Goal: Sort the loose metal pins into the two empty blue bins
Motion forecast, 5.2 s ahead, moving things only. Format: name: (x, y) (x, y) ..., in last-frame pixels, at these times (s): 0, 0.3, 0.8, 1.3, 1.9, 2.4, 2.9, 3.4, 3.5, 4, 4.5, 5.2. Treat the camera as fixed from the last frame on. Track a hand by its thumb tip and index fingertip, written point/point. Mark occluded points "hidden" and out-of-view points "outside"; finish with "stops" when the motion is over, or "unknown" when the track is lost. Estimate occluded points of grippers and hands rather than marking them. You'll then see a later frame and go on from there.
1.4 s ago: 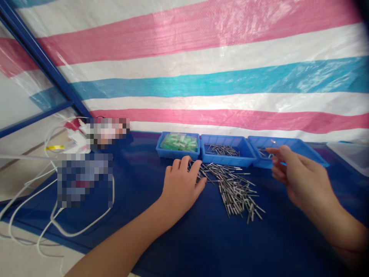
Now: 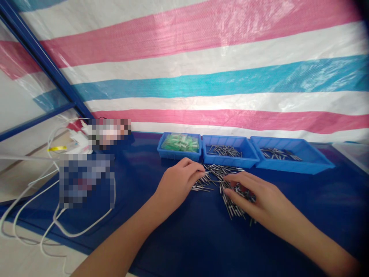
thin metal pin: (203, 172) (219, 184) (222, 188) (224, 183) (250, 157) hidden hidden hidden hidden hidden hidden hidden
thin metal pin: hidden hidden hidden hidden hidden hidden hidden (228, 179) (228, 180) (227, 185) (232, 164) hidden
left hand: (204, 174)/(205, 174) (217, 187)/(220, 183) (223, 188)/(219, 179) (222, 183)/(221, 181) (217, 186)/(216, 179) (206, 190)/(206, 187) (209, 176)/(211, 176) (221, 184)/(223, 183) (224, 187)/(225, 185) (229, 192)/(226, 189) (224, 187)/(219, 174) (212, 188)/(210, 188)
right hand: (227, 191)/(222, 182) (224, 191)/(217, 188) (222, 194)/(214, 194) (225, 189)/(219, 188) (262, 163)/(261, 163) (260, 161)/(258, 153) (229, 185)/(225, 177) (234, 181)/(231, 180) (235, 181)/(232, 180) (233, 189)/(227, 184) (242, 174)/(236, 175) (264, 158)/(255, 158)

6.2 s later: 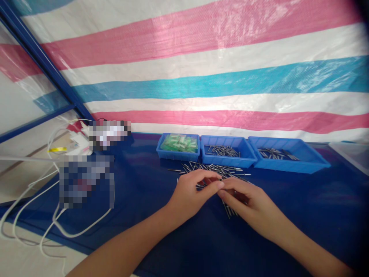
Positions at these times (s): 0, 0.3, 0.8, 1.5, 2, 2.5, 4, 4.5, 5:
thin metal pin: (221, 185) (221, 183) (230, 180) hidden hidden hidden hidden hidden hidden
left hand: (220, 184)/(221, 180) (220, 183)/(222, 182) (222, 187)/(223, 185) (213, 190)/(210, 188) (220, 186)/(221, 183) (220, 183)/(221, 183) (215, 184)/(213, 183) (218, 180)/(222, 181) (219, 183)/(222, 181)
right hand: (220, 193)/(218, 200) (223, 190)/(220, 193) (239, 181)/(239, 183) (262, 161)/(260, 155) (225, 188)/(219, 185) (222, 192)/(216, 196) (233, 184)/(228, 178) (220, 192)/(211, 191) (227, 188)/(226, 185)

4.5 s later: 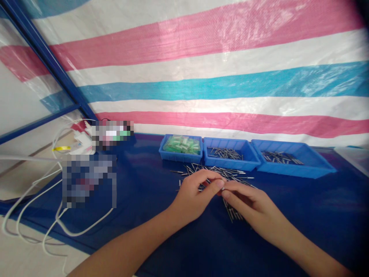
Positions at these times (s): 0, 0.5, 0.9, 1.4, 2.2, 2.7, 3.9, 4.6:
thin metal pin: (223, 185) (228, 183) (245, 172) hidden hidden hidden hidden hidden
thin metal pin: hidden hidden hidden hidden (218, 189) (223, 185) (232, 185) hidden
left hand: (221, 182)/(225, 184) (223, 185)/(225, 183) (225, 191)/(226, 185) (213, 191)/(213, 192) (212, 190)/(208, 190) (219, 185)/(221, 188) (226, 186)/(227, 193) (212, 191)/(209, 190)
right hand: (223, 195)/(214, 193) (230, 191)/(230, 188) (251, 177)/(249, 176) (273, 161)/(271, 154) (230, 191)/(227, 191) (228, 189)/(225, 186) (236, 190)/(237, 196) (271, 161)/(271, 154)

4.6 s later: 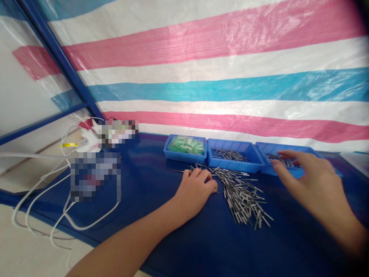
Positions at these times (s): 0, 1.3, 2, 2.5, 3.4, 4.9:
thin metal pin: hidden (234, 189) (289, 148) hidden hidden hidden
left hand: (216, 190)/(213, 190) (238, 197)/(237, 196) (225, 192)/(222, 183) (217, 189)/(217, 185) (212, 181)/(210, 181) (236, 187)/(232, 183)
right hand: (277, 162)/(277, 156) (239, 192)/(235, 191) (286, 157)/(281, 158) (278, 160)/(274, 159) (237, 190)/(228, 190) (241, 188)/(235, 192)

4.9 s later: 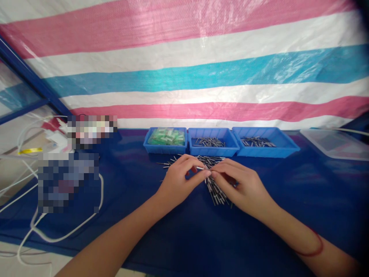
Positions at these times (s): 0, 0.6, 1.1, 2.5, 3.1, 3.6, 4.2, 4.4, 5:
thin metal pin: hidden hidden hidden (205, 170) (207, 170) (247, 140) hidden hidden hidden
left hand: (209, 174)/(206, 171) (175, 166)/(181, 164) (187, 174)/(186, 173) (205, 167)/(201, 167) (206, 171)/(205, 170) (178, 198)/(176, 184) (185, 185)/(188, 184) (190, 185)/(190, 182) (196, 183)/(191, 181)
right hand: (214, 175)/(210, 179) (248, 143)/(244, 143) (221, 163)/(219, 161) (207, 173)/(205, 182) (213, 176)/(211, 178) (255, 139)/(255, 141) (225, 161)/(224, 161) (220, 166)/(219, 167) (212, 175)/(210, 178)

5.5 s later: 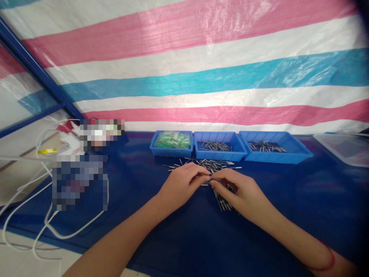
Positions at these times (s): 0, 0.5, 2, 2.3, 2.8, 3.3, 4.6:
thin metal pin: hidden hidden hidden (210, 177) (217, 175) (218, 180) hidden
left hand: (209, 179)/(209, 177) (217, 183)/(217, 181) (200, 180)/(199, 181) (210, 175)/(209, 175) (215, 181)/(214, 180) (219, 185)/(213, 184) (204, 187)/(202, 183)
right hand: (214, 182)/(210, 183) (219, 178)/(215, 178) (242, 155)/(237, 160) (211, 187)/(207, 184) (222, 174)/(219, 174) (219, 178)/(217, 178) (240, 155)/(235, 157)

